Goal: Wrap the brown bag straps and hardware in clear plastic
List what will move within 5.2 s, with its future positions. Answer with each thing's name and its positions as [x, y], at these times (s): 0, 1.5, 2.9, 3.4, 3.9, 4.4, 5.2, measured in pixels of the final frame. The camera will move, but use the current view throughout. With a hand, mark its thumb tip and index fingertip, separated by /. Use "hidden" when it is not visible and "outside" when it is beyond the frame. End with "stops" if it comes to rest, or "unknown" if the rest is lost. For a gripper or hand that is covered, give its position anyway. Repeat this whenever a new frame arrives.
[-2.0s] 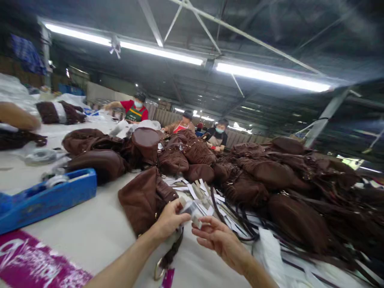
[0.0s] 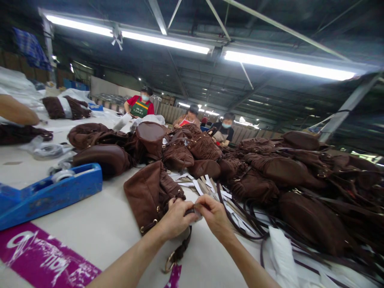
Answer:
coiled strap in clear plastic: [193, 213] [193, 217] hidden hidden [215, 221] [208, 218] [207, 220]
right hand: [196, 206]/[196, 210] [198, 216]/[195, 224] outside outside outside [215, 233]/[219, 245] [218, 235]/[218, 243]

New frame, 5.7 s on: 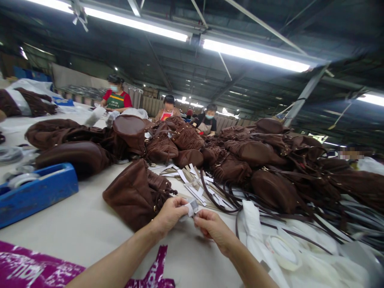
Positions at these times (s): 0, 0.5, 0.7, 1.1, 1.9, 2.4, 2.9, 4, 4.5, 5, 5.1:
brown fringed bag: [137, 194] [137, 194] [137, 194] [137, 194] [137, 194] [137, 194] [137, 194] [136, 187] [133, 176] [133, 171] [128, 172]
coiled strap in clear plastic: [191, 209] [189, 211] [189, 210] [190, 209] [189, 206] [189, 207] [186, 206] [189, 233] [147, 235] [106, 213] [96, 217]
brown strap with gold buckle: hidden hidden hidden hidden hidden hidden hidden [199, 220] [183, 220] [186, 222] [180, 229]
left hand: [191, 210]/[189, 209] [189, 214]/[190, 213] [190, 213]/[191, 213] [188, 214]/[192, 210] [189, 214]/[187, 205] [181, 210]/[185, 196] [179, 204]/[182, 195] [155, 223]/[161, 230] [118, 204]/[123, 205] [96, 185]/[109, 183] [92, 186]/[107, 183]
right hand: [194, 219]/[198, 222] [188, 214]/[191, 216] [187, 213]/[191, 213] [192, 217]/[194, 214] [193, 210]/[192, 211] [194, 210]/[193, 209] [189, 208]/[189, 209] [212, 235]/[211, 239] [202, 227]/[200, 230] [212, 230]/[208, 235] [211, 233]/[208, 240]

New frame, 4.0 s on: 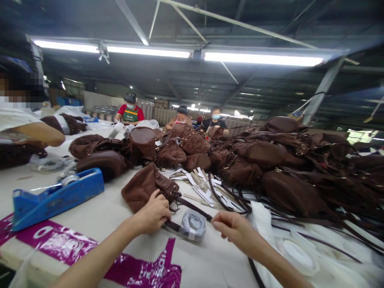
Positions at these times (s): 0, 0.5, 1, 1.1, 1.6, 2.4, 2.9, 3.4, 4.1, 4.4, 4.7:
brown fringed bag: [148, 187] [146, 179] [147, 174] [143, 175] [145, 177] stops
coiled strap in clear plastic: [193, 226] [158, 225] [125, 206] [118, 209] [97, 209] stops
brown strap with gold buckle: [201, 213] [190, 216] [193, 218] [187, 224] [200, 223] stops
tan cardboard strip: [261, 260] [261, 260] [261, 260] [261, 260] [261, 260] [261, 260] [261, 260] [261, 260] [261, 260] [261, 260] [251, 243]
left hand: [164, 216]/[169, 223] [134, 200]/[138, 201] [118, 185]/[127, 184] [115, 186]/[126, 184] [120, 178]/[130, 176] [233, 250]/[241, 253] [284, 273]/[297, 277] [294, 274]/[292, 272] [286, 269]/[294, 268] [283, 273]/[296, 272] [275, 236]/[282, 234]
right hand: [214, 228]/[213, 232] [207, 224]/[206, 227] [216, 226]/[213, 232] [216, 230]/[214, 236] [229, 229]/[229, 232] [262, 234]/[252, 230] outside [318, 282]/outside [320, 287]/outside outside unknown

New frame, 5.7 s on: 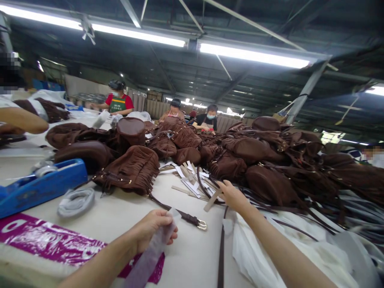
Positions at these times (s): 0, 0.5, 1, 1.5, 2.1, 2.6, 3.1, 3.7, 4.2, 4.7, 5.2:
brown strap with gold buckle: [185, 216] [181, 220] [182, 221] [159, 240] [158, 230] [157, 231] [157, 231] [156, 231] [150, 241] [142, 249] [146, 247]
clear plastic sleeve: [154, 250] [148, 264] outside outside outside outside outside outside outside outside outside
left hand: [176, 223]/[171, 223] [175, 231]/[168, 232] [170, 263]/[160, 263] outside [148, 284]/outside [149, 286]/outside [148, 277]/outside [148, 269]/[156, 276] [139, 278]/[149, 285] [137, 280]/[152, 274] [139, 279]/[154, 281]
right hand: [220, 191]/[215, 188] [197, 235]/[192, 228] [182, 223]/[183, 223] [154, 258]/[157, 247] [152, 244]/[157, 239] [150, 246]/[156, 240] [149, 248]/[155, 241] [146, 252]/[155, 240] [150, 239]/[144, 246] [136, 249]/[142, 243] [141, 247]/[145, 242]

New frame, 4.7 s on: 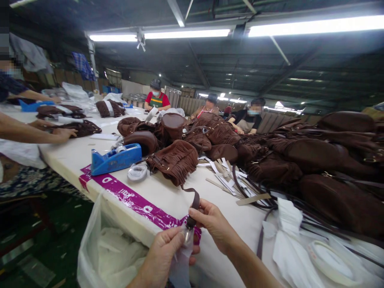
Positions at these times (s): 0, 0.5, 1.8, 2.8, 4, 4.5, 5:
brown strap with gold buckle: [194, 210] [195, 211] [198, 223] [196, 216] [182, 203] [197, 204] [217, 186]
clear plastic sleeve: [182, 258] [184, 258] [192, 253] [197, 227] [181, 207] [197, 206] [217, 186]
left hand: [190, 230]/[196, 234] [190, 231]/[198, 240] [200, 224]/[205, 230] [188, 190]/[193, 200] [187, 181]/[190, 190] [194, 176]/[199, 179] [201, 178]/[205, 171]
right hand: [188, 210]/[189, 210] [191, 210]/[191, 210] [201, 230]/[202, 229] [196, 204]/[200, 208] [184, 173]/[187, 177] [192, 209]/[193, 209] [215, 180]/[211, 184]

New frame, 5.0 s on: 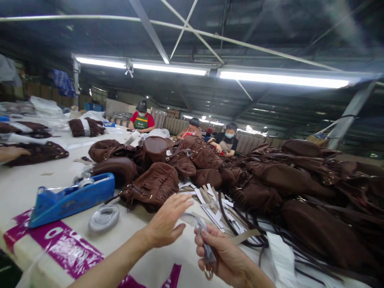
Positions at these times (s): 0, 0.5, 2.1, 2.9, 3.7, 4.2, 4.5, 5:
brown strap with gold buckle: [204, 236] [206, 213] hidden [196, 242] [186, 222] [186, 215] stops
clear plastic sleeve: [204, 236] [206, 213] hidden [196, 242] [186, 222] [185, 216] stops
white paper strip: hidden hidden hidden hidden hidden [212, 216] [218, 208] [213, 242]
left hand: [186, 223]/[190, 212] [192, 211]/[189, 222] unknown
right hand: [202, 229]/[197, 231] [206, 219]/[202, 210] [213, 270]/[202, 266] [199, 232]/[198, 238] [191, 214]/[188, 218] [217, 200]/[215, 205] [215, 197]/[217, 202] [198, 225]/[202, 229]

